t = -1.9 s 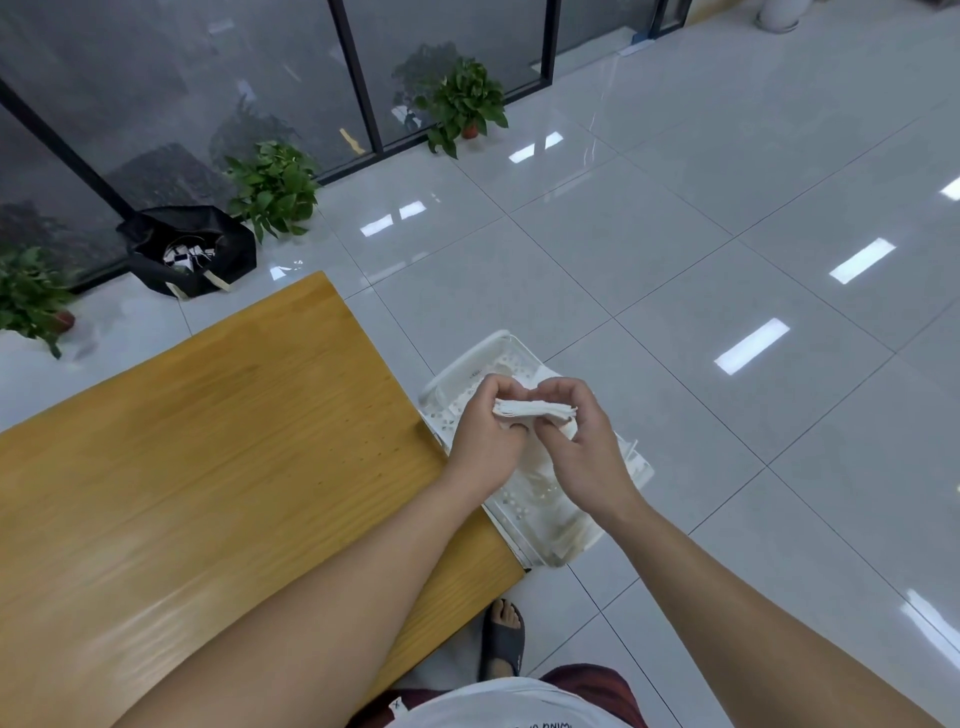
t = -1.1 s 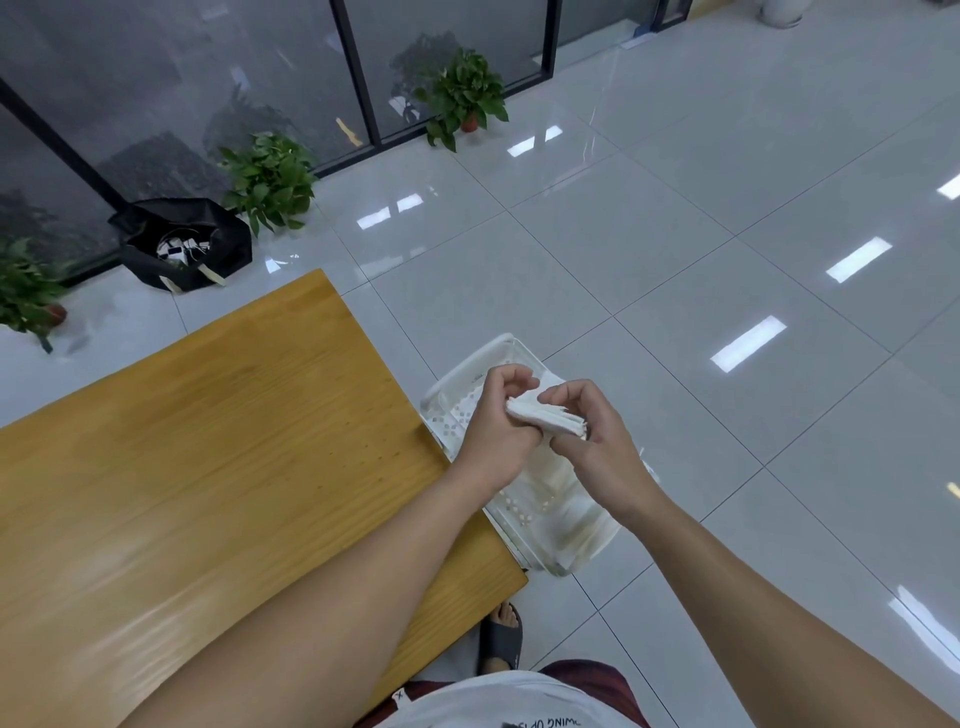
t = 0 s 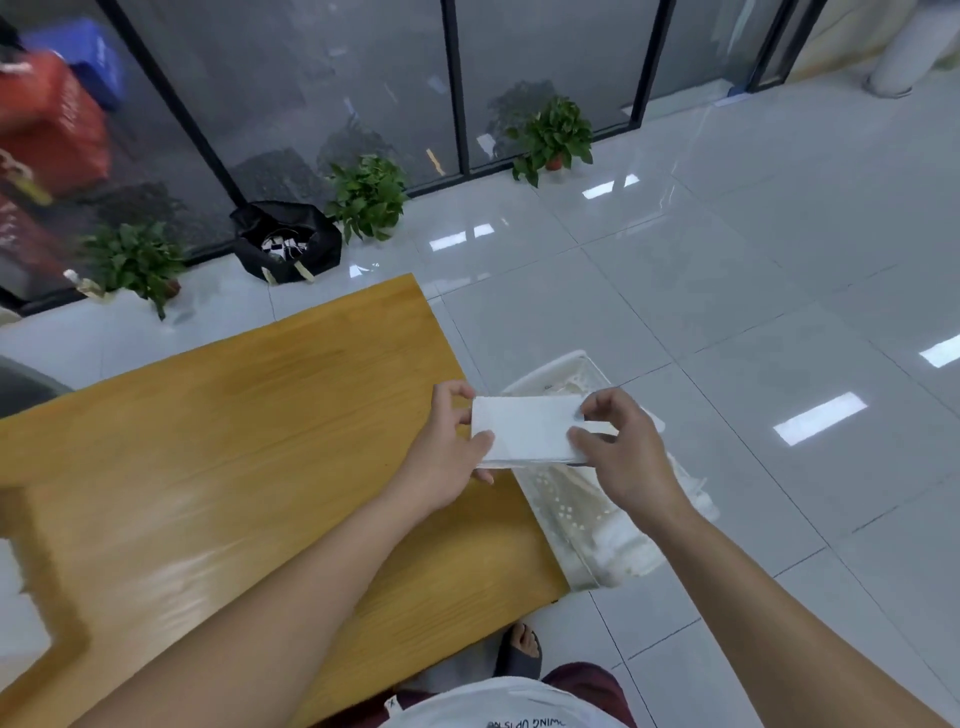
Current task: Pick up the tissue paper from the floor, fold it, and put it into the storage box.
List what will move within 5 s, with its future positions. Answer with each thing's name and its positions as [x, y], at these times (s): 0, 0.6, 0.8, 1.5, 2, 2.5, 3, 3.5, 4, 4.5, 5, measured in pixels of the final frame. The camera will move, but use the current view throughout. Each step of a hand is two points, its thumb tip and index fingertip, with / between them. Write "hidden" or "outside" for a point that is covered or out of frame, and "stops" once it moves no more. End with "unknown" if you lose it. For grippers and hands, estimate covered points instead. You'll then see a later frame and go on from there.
white folded tissue stack: [528, 429] [33, 558] outside outside outside outside outside stops
left hand: [485, 428]/[472, 398] [23, 582]/[15, 555] outside outside outside outside outside [299, 449]/[303, 471] [571, 434]/[573, 426] [601, 446]/[587, 423] [597, 430]/[591, 393]
right hand: [576, 431]/[583, 415] [124, 523]/[100, 500] outside outside outside outside outside [311, 443]/[318, 469] [607, 455]/[612, 459] [632, 447]/[667, 430] [626, 439]/[620, 444]

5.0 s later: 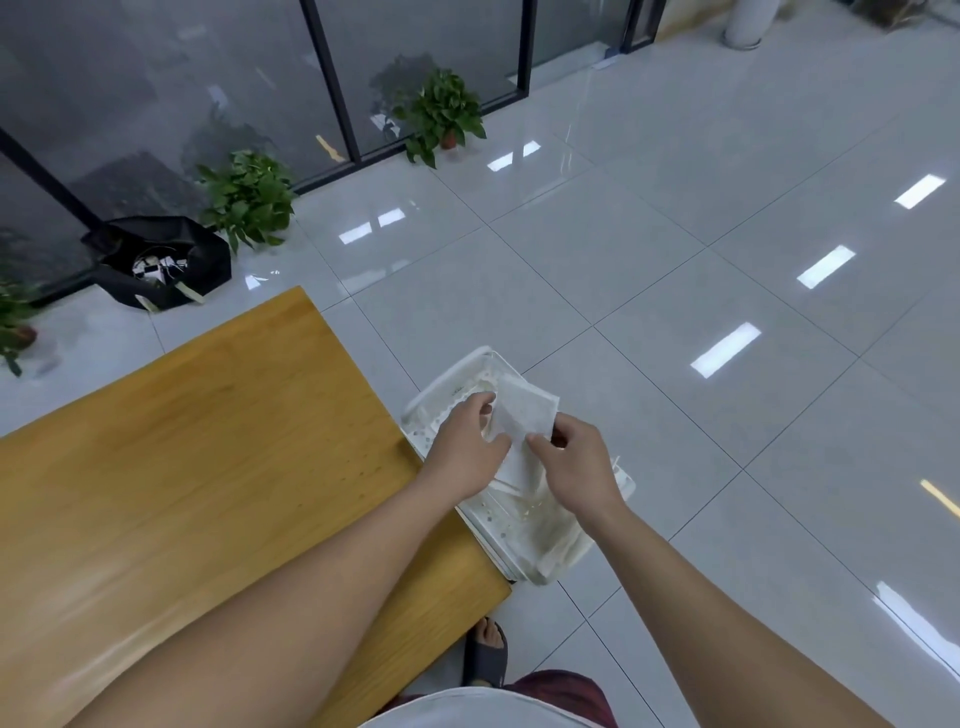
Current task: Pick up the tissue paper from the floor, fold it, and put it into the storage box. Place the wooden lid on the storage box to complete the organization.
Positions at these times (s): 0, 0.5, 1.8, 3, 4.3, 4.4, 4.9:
white folded tissue stack: [521, 428] [517, 436] [423, 463] outside outside outside outside
left hand: [507, 432]/[497, 394] [499, 451]/[503, 432] [395, 471]/[356, 405] outside outside outside outside
right hand: [535, 438]/[529, 445] [519, 447]/[518, 433] [467, 454]/[471, 430] outside outside outside outside

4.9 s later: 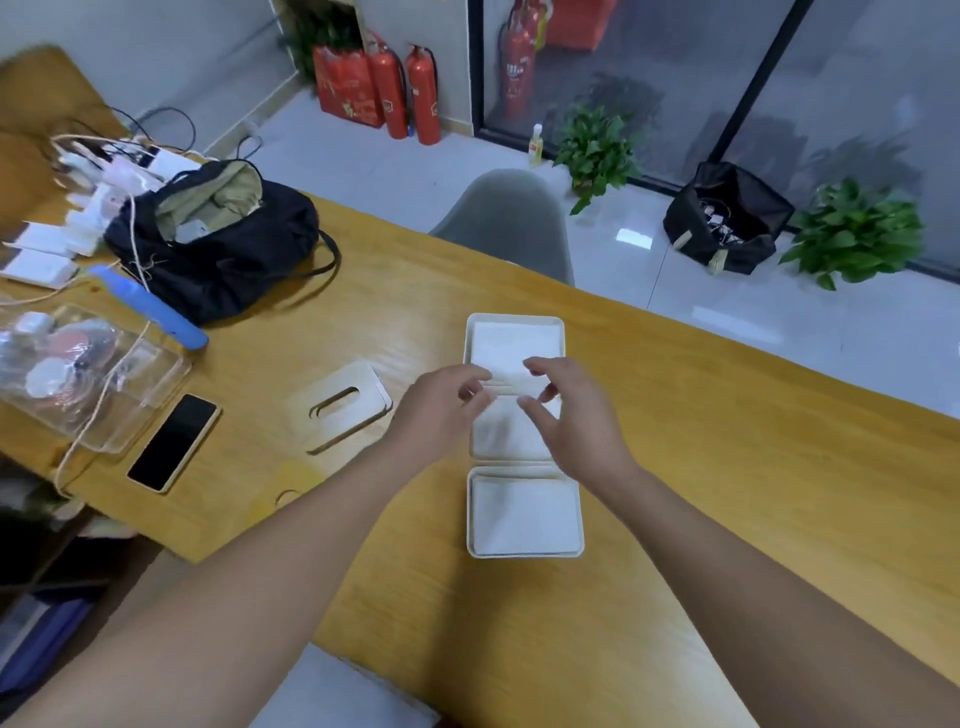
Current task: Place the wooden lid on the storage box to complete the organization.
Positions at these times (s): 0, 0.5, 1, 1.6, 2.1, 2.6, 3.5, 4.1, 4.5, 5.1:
light wooden slotted lid: [334, 402] [334, 402] [334, 402] [346, 406] [379, 420] [519, 506] stops
left hand: [493, 389]/[491, 376] [403, 524]/[406, 510] [293, 431]/[274, 407] [307, 403]/[289, 375] [328, 421]/[321, 382] [474, 522]/[462, 474] [473, 534]/[480, 490] [476, 537]/[462, 495] [467, 502]/[452, 478] [470, 478]/[484, 483]
right hand: [523, 396]/[527, 363] [436, 543]/[435, 514] [328, 430]/[366, 397] [342, 419]/[374, 396] [400, 437]/[416, 409] [571, 519]/[580, 506] [577, 512]/[588, 500] [570, 520]/[578, 500] [578, 488]/[578, 479] [577, 479]/[562, 508]

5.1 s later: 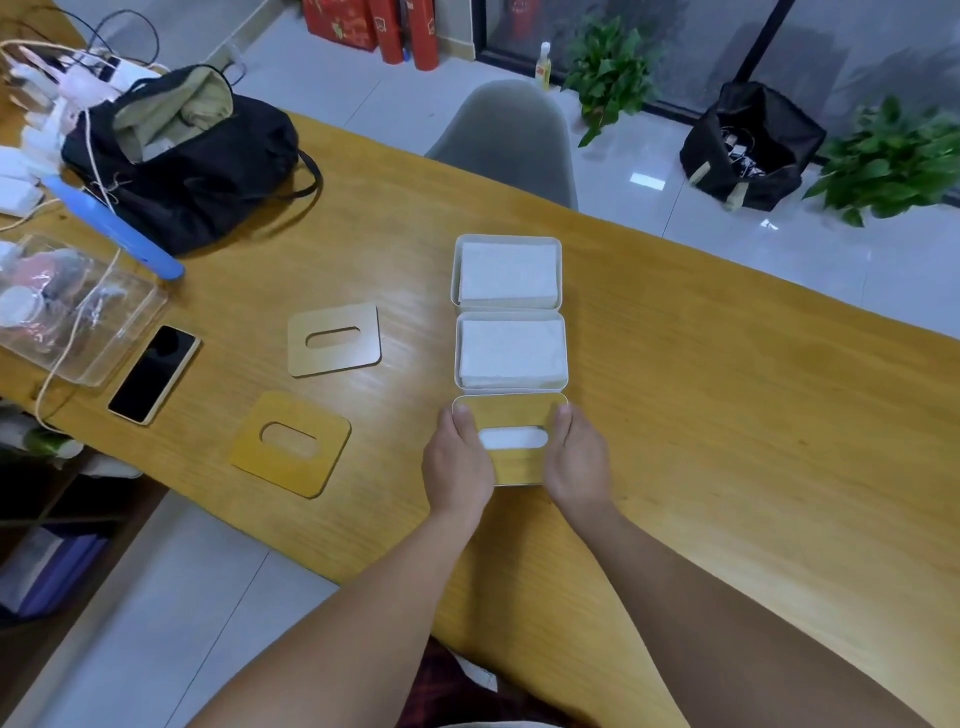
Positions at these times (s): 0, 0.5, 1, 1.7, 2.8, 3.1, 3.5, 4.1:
light wooden slotted lid: [334, 339] [334, 339] [334, 339] [349, 343] [421, 333] [496, 344] [521, 347] [511, 350]
left hand: [456, 404]/[472, 412] [451, 406]/[472, 421] [433, 393]/[445, 394] [275, 336]/[263, 329] [348, 357]/[359, 309] [429, 361]/[458, 321] [447, 353]/[474, 353] [451, 352]/[461, 336]
right hand: [570, 405]/[553, 436] [568, 405]/[555, 427] [557, 406]/[566, 411] [328, 345]/[353, 346] [436, 324]/[456, 303] [532, 334]/[535, 317] [560, 333]/[556, 323] [547, 339]/[560, 322]

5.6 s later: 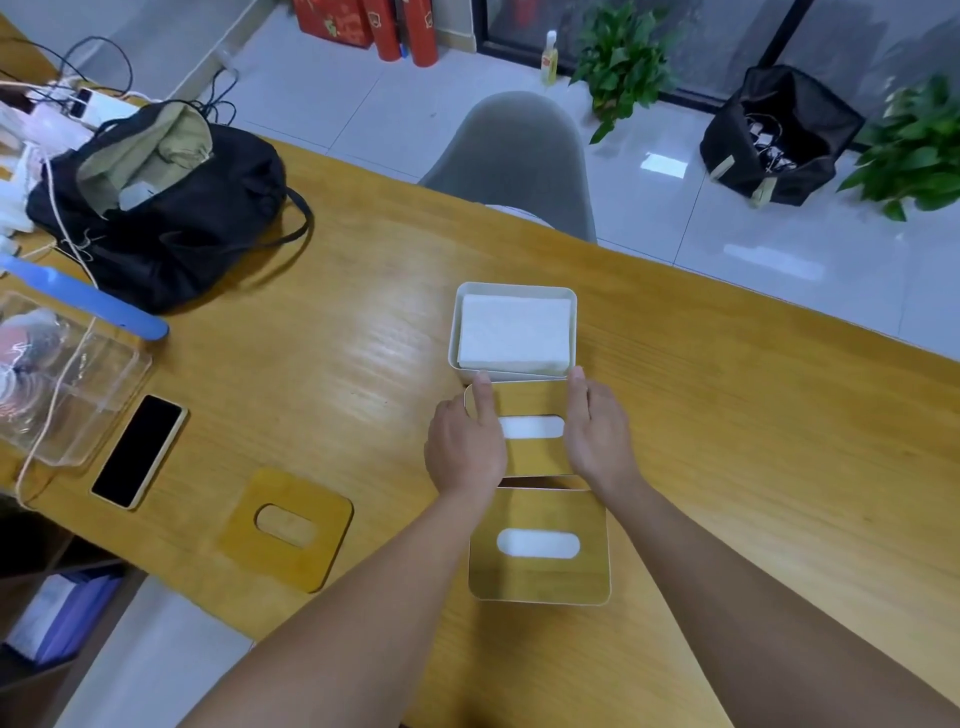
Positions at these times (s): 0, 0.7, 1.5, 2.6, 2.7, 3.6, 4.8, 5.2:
darker yellow wooden slotted lid: [286, 525] [286, 525] [286, 525] [296, 496] [312, 469] [521, 323] [514, 333] [515, 334]
left hand: [474, 372]/[474, 398] [482, 371]/[476, 401] [374, 458]/[370, 437] [254, 504]/[248, 488] [271, 476]/[264, 455] [427, 318]/[434, 303] [458, 331]/[449, 337] [451, 300]/[438, 287]
right hand: [581, 367]/[574, 416] [559, 372]/[575, 401] [414, 460]/[440, 434] [287, 510]/[338, 459] [321, 483]/[356, 437] [571, 340]/[582, 303] [556, 335]/[576, 317] [576, 299]/[593, 300]

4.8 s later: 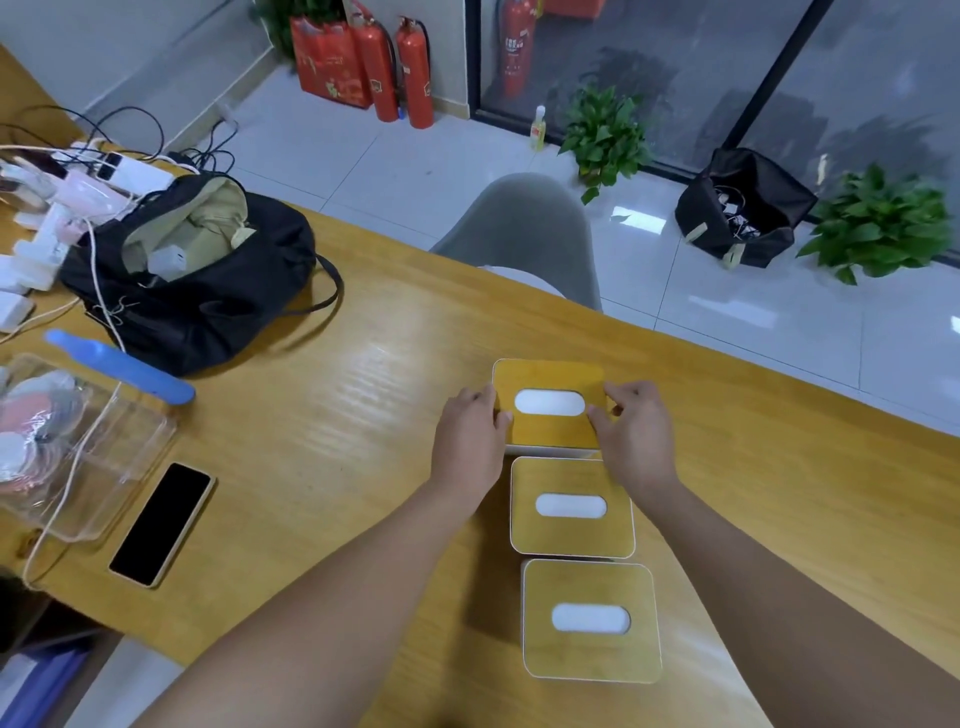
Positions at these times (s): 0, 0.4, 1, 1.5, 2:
left hand: [503, 405]/[493, 410] [497, 376]/[480, 362] [504, 354]/[517, 362] [508, 356]/[515, 367] [525, 359]/[504, 351]
right hand: [593, 409]/[608, 390] [612, 377]/[623, 375] [603, 358]/[582, 367] [599, 362]/[578, 374] [598, 363]/[584, 364]

